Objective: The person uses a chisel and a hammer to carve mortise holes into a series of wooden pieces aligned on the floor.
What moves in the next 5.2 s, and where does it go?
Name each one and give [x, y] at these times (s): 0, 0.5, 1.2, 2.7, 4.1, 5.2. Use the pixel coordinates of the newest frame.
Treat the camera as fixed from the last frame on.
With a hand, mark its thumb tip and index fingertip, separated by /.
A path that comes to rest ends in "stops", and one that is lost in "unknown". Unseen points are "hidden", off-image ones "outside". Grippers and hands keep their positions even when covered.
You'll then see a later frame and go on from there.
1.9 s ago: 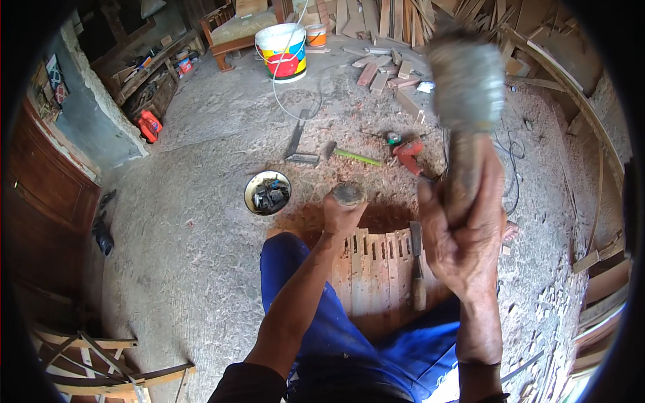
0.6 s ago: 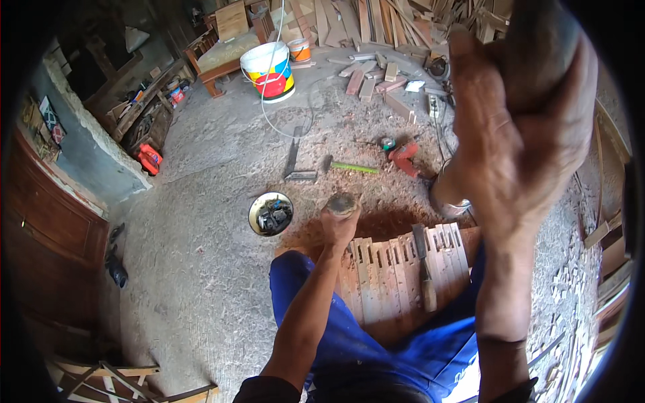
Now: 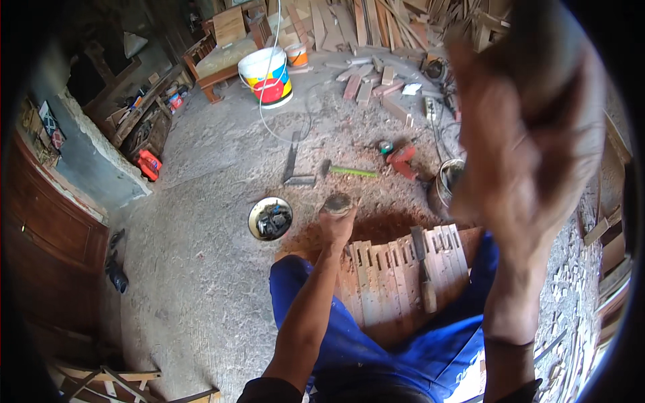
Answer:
hatchet with wooden handle: [544, 50] [383, 198] [395, 299] [398, 307] [384, 229] [376, 247]
narrow chisel with battered wooden handle: [339, 210] [341, 220] [337, 219] [327, 222] [346, 227] [350, 255]
left hand: [350, 205]/[345, 202] [359, 222]/[353, 220] [346, 192]/[343, 196] [346, 214]/[341, 218] [364, 230]/[360, 222] [363, 235]/[361, 233]
right hand: [427, 125]/[449, 54] [402, 247]/[402, 187] [389, 320]/[398, 296] [391, 324]/[398, 302] [398, 270]/[395, 218] [395, 275]/[390, 227]

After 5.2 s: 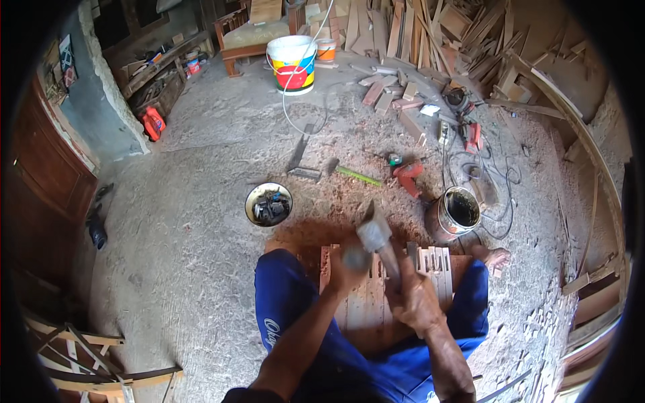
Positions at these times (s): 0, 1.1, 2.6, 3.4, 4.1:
hatchet with wooden handle: [387, 257] [376, 201] [380, 325] [411, 234] [388, 316]
narrow chisel with battered wooden handle: [354, 260] [345, 230] [344, 230] [337, 207] [346, 235]
left hand: [370, 244]/[369, 242] [361, 203]/[356, 200] [356, 203]/[353, 207] [348, 207]/[339, 190] [365, 231]/[360, 236]
right hand: [397, 287]/[404, 242] [394, 222]/[388, 202] [395, 323]/[394, 321] [406, 251]/[413, 244] [381, 327]/[380, 323]

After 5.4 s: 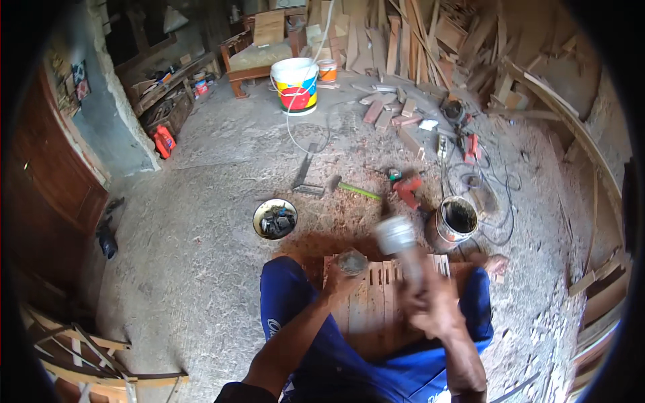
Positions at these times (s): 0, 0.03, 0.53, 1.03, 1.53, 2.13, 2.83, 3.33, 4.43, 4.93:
hatchet with wooden handle: [408, 260] [437, 250] [393, 282] [387, 323] [388, 323] [361, 257] [356, 191] [391, 250] [382, 331] [382, 331]
narrow chisel with battered wooden handle: [352, 265] [352, 265] [352, 263] [294, 221] [341, 232] [340, 238] [339, 243] [344, 248] hidden hidden
left hand: [367, 267]/[360, 262] [369, 267]/[361, 264] [369, 255]/[364, 252] [342, 208]/[328, 206] [361, 228]/[355, 233] [364, 247]/[361, 242] [351, 210]/[348, 218] [354, 218]/[352, 220] [264, 304]/[269, 308] [262, 292]/[264, 290]
right hand: [413, 275]/[407, 271] [438, 267]/[423, 269] [391, 301]/[402, 274] [381, 335]/[379, 326] [382, 336]/[380, 326] [388, 282]/[380, 253] [380, 207]/[373, 193] [385, 268]/[393, 249] [381, 253]/[383, 237] [404, 309]/[413, 295]

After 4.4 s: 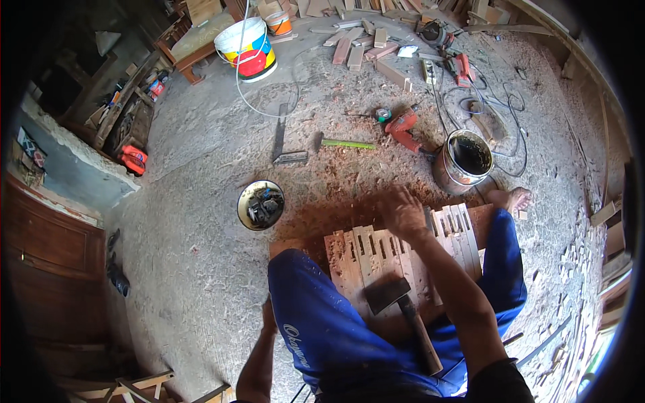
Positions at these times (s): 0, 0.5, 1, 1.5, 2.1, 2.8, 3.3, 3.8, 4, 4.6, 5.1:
hatchet with wooden handle: [407, 310] [407, 310] [407, 310] [405, 310] [403, 313] [404, 316] [406, 313] [406, 313] [406, 312] [392, 207] [387, 224]
wide chisel with pale wooden handle: [433, 262] [426, 257] [375, 230] [356, 205] [354, 208] [366, 208] [363, 206] [359, 204] [360, 202] [364, 211] [351, 226]
left hand: [278, 296]/[285, 298] [272, 287]/[274, 284] [377, 227]/[372, 200] [368, 200]/[358, 186] [377, 199]/[362, 188] [382, 203]/[366, 185] [384, 197]/[372, 193] [378, 193]/[366, 192] [374, 193]/[363, 190] [380, 203]/[374, 195] [371, 219]/[369, 213]
right hand: [387, 216]/[385, 197] [426, 277]/[434, 258] [411, 245]/[400, 232] [402, 319]/[400, 314] [401, 325]/[400, 314] [398, 332]/[397, 315] [401, 328]/[397, 313] [402, 326]/[400, 314] [402, 327]/[400, 316] [415, 238]/[410, 200] [406, 252]/[397, 216]

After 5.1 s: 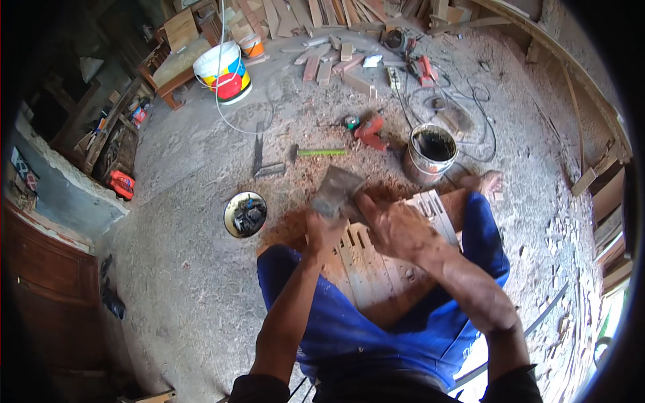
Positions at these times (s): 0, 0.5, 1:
hatchet with wooden handle: [354, 205] [399, 179] [371, 196]
wide chisel with pale wooden handle: [326, 217] [331, 196] [325, 209]
left hand: [343, 208]/[340, 203] [346, 185]/[339, 182] [339, 199]/[330, 195]
right hand: [377, 230]/[363, 198] [397, 214]/[392, 171] [383, 225]/[370, 184]

